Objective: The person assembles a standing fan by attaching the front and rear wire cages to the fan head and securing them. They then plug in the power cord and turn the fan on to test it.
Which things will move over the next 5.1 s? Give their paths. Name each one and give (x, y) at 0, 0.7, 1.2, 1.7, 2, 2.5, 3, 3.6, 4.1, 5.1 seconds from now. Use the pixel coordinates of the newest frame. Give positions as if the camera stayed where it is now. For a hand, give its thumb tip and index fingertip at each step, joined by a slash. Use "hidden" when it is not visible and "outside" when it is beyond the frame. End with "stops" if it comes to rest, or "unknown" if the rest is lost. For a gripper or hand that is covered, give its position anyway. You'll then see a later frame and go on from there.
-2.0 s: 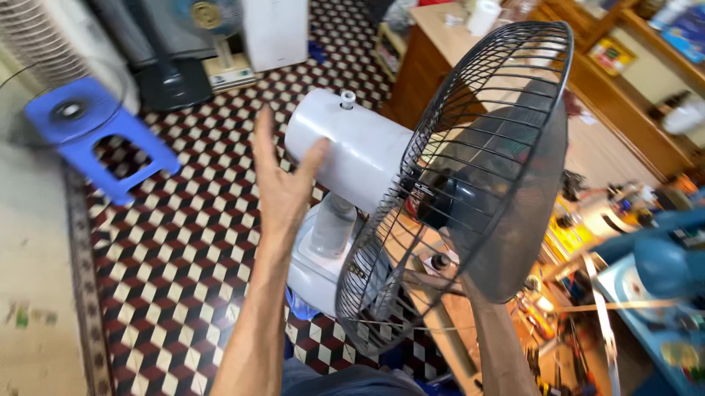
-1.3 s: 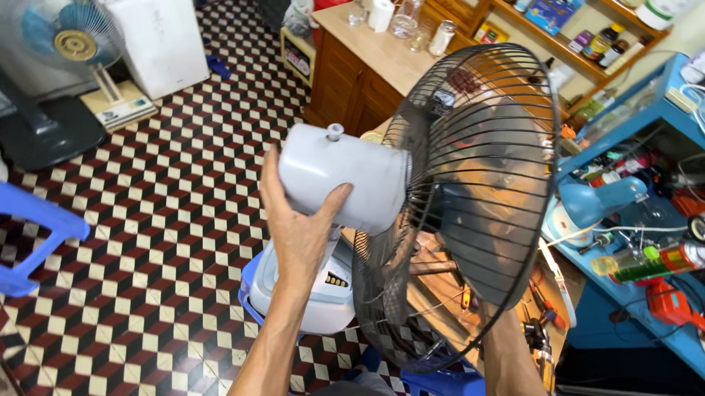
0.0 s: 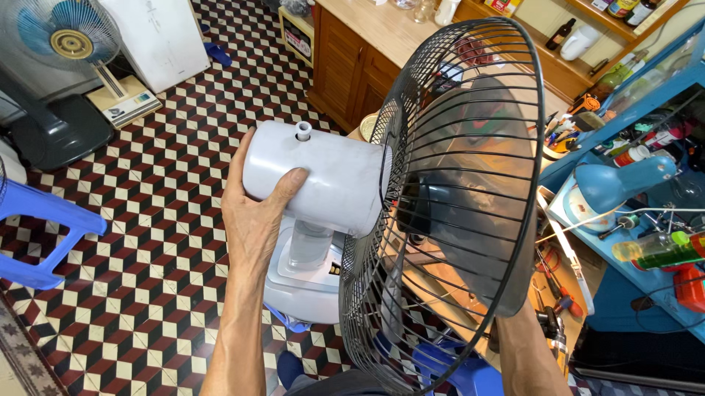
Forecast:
white fan with black rear wire cage: (352, 209) (356, 208) (363, 209) (370, 209) (405, 205) (410, 219) (413, 212) stops
dark gray three-blade propeller: (430, 207) (425, 203) (424, 198) (425, 197) (402, 197) (397, 210) (385, 195) (385, 208) (385, 208) (400, 197)
black blade retaining nut: (410, 239) (410, 239) (410, 239) (410, 239) (410, 239) (410, 239) (410, 239) (413, 242) (385, 216) (398, 202)
left hand: (305, 178)/(258, 136) (305, 177)/(259, 137) (311, 176)/(264, 135) (279, 201)/(225, 171) outside (446, 297)/(440, 281) (419, 258)/(419, 246) (428, 284)/(423, 272) (437, 242)/(429, 227) (440, 226)/(442, 219)
right hand: (466, 233)/(471, 218) (459, 235)/(463, 222) (448, 238)/(450, 225) (434, 232)/(435, 211) (462, 213)/(453, 183) (438, 220)/(432, 206) (428, 203)/(424, 196) (426, 240)/(426, 228) (454, 220)/(445, 202) (456, 218)/(464, 200)

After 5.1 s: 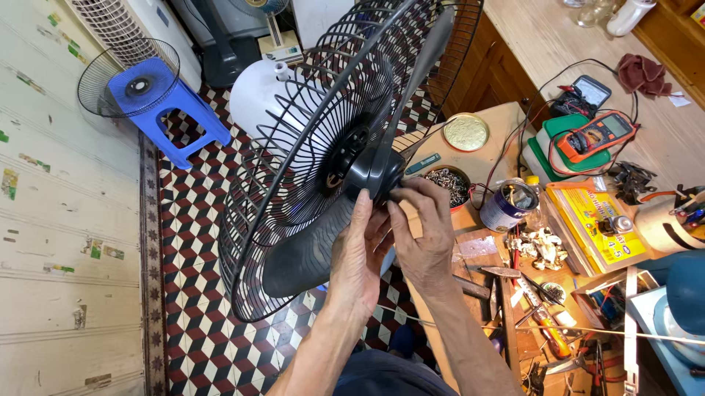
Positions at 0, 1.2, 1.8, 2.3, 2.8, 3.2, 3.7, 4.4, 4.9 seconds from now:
dark gray three-blade propeller: (372, 173) (377, 173) (389, 170) (388, 173) (372, 178) (378, 167) (375, 173) stops
left hand: (362, 200)/(387, 203) (409, 270)/(413, 253) (387, 269)/(388, 256) (384, 241)/(384, 225) (430, 303)/(435, 256) (393, 301)/(392, 277) (348, 269)/(347, 254) (333, 269)/(339, 267) (330, 271)/(330, 250)
right hand: (391, 205)/(402, 189) (394, 205)/(399, 191) (395, 206)/(396, 191) (394, 205)/(397, 193) (391, 205)/(394, 190) (394, 202)/(397, 185) (395, 192)/(400, 185) (398, 193)/(410, 176) (390, 201)/(415, 207)

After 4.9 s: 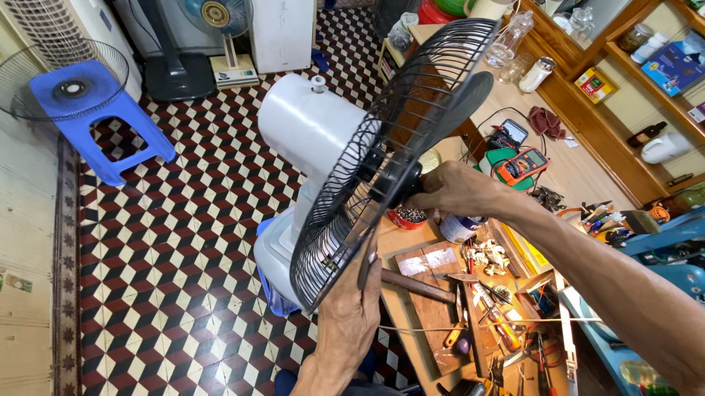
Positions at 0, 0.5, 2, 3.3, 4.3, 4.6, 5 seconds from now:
dark gray three-blade propeller: (394, 178) (390, 182) (398, 186) (386, 187) (391, 187) (400, 188) (392, 195)
black blade retaining nut: (416, 185) (418, 189) (417, 188) (407, 201) (410, 201) (412, 204) (414, 208)
left hand: (375, 268)/(372, 248) (387, 264)/(381, 233) (390, 268)/(385, 232) (261, 342)/(217, 306) (270, 306)/(273, 246) (302, 310)/(292, 244) (300, 322)/(286, 243)
right hand: (408, 206)/(425, 213) (411, 203)/(421, 196) (411, 202)/(432, 220) (399, 214)/(411, 203) (411, 214)/(422, 193) (415, 207)/(425, 191) (414, 205)/(419, 193)

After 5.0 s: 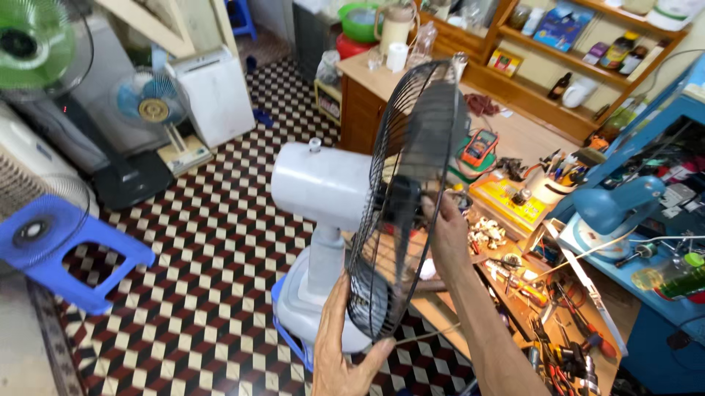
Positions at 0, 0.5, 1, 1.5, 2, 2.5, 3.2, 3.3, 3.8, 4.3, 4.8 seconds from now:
left hand: (387, 340)/(342, 277) (382, 328)/(335, 275) (382, 327)/(336, 275) (383, 326)/(336, 275) (382, 326)/(335, 274) (381, 328)/(334, 276) (383, 337)/(333, 280) (382, 337)/(333, 281) (357, 326)/(330, 280) (354, 327)/(330, 281) (353, 323)/(330, 278)

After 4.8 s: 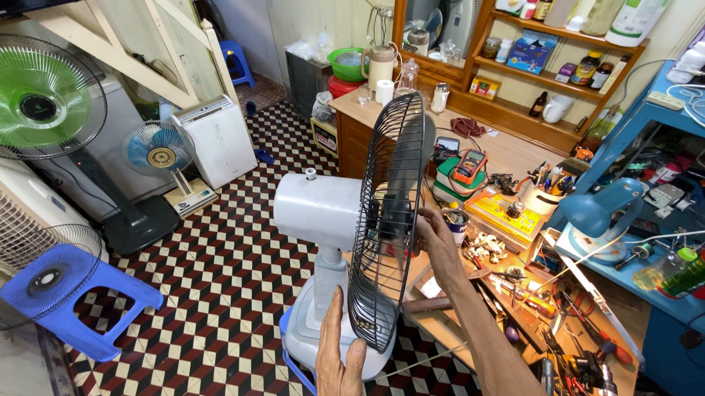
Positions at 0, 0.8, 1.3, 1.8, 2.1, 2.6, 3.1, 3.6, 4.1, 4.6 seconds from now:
white fan with black rear wire cage: (347, 231) (348, 235) (352, 243) (319, 226) (307, 243) (345, 251) stops
white plastic rim ring: (600, 303) (600, 303) (600, 303) (600, 303) (600, 303) (600, 303) (600, 303) (600, 303) (653, 254) (668, 254)
left hand: (356, 333)/(334, 294) (359, 335)/(337, 295) (400, 357)/(353, 298) (355, 366)/(354, 365) outside outside outside outside (510, 384)/(489, 374) (534, 389)/(508, 380)
right hand: (419, 216)/(412, 211) (418, 221)/(414, 214) (428, 221)/(421, 222) (426, 297)/(423, 296) (406, 392)/(402, 363) outside outside/(397, 390) (609, 315)/(628, 311) (582, 299)/(584, 302) (593, 288)/(595, 291)

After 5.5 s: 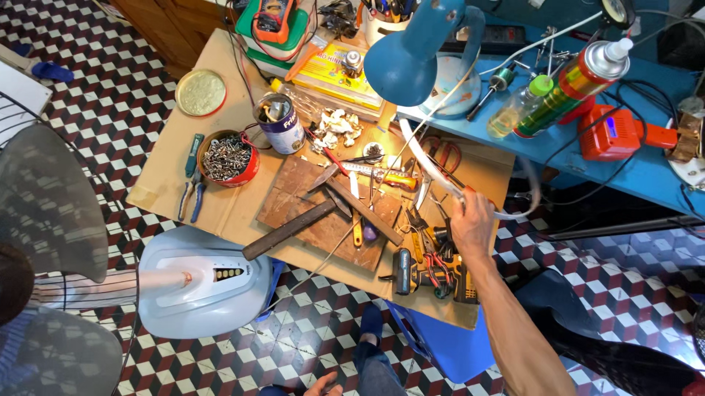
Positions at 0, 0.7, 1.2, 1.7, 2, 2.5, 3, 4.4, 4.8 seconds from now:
white plastic rim ring: (468, 176) (475, 204) (499, 199) (519, 275) (518, 393) outside outside outside outside
left hand: (347, 373)/(339, 359) (350, 372)/(346, 357) (352, 381)/(348, 366) (355, 383)/(353, 365) outside/(379, 377) outside outside outside outside
right hand: (457, 202)/(464, 195) (440, 267)/(443, 259) (456, 236)/(463, 232) (477, 322)/(488, 315) outside outside outside outside outside

